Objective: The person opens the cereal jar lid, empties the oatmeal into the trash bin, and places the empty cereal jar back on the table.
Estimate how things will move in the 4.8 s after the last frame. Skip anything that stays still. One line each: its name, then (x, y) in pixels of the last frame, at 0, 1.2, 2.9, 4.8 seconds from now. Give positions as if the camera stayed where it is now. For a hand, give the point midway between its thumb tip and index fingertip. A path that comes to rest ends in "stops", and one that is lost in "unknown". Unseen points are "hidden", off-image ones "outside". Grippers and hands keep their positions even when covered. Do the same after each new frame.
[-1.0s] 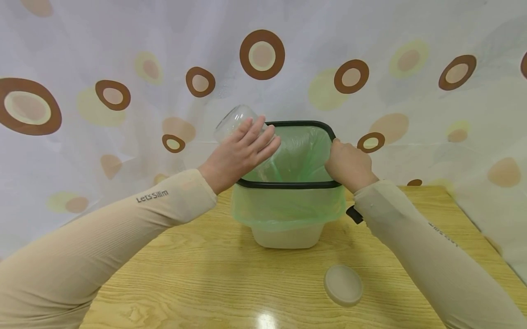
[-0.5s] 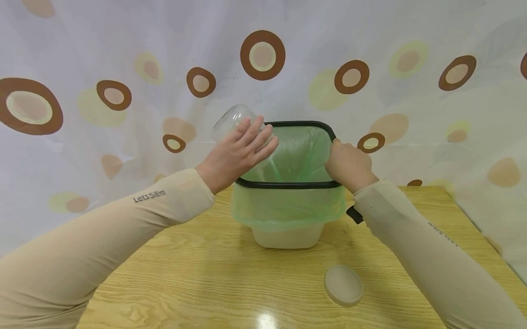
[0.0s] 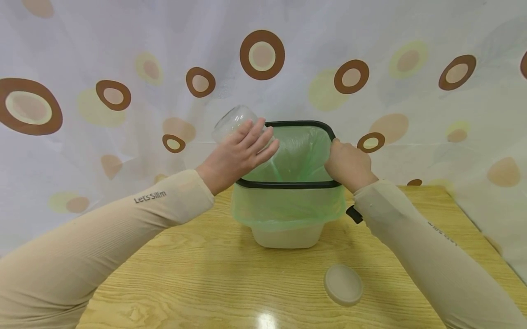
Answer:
clear plastic cereal jar: (242, 133) (242, 126) (241, 115) (244, 127)

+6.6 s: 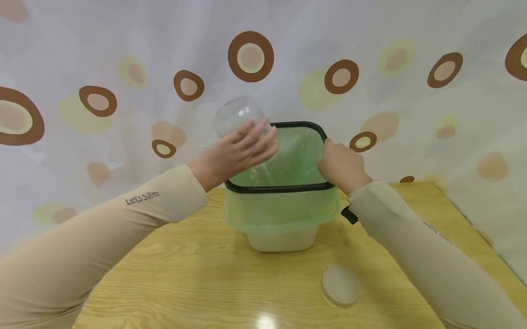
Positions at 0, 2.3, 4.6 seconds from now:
clear plastic cereal jar: (244, 127) (241, 123) (233, 129)
left hand: (267, 138) (266, 135) (254, 130)

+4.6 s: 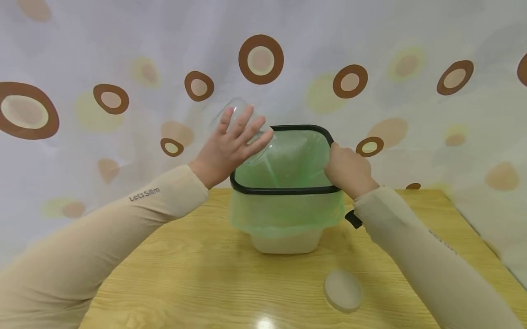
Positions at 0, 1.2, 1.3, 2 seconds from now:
clear plastic cereal jar: (241, 131) (245, 115) (235, 109) hidden
left hand: (263, 132) (265, 117) (261, 115) unknown

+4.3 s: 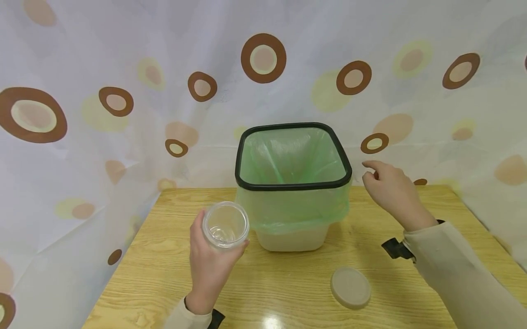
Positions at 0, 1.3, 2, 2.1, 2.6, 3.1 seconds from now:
clear plastic cereal jar: (223, 234) (241, 259) (252, 274) (253, 275) (259, 283) hidden
left hand: (234, 225) (251, 249) (260, 262) (261, 264) (268, 270) unknown
right hand: (367, 167) (371, 178) (371, 184) stops

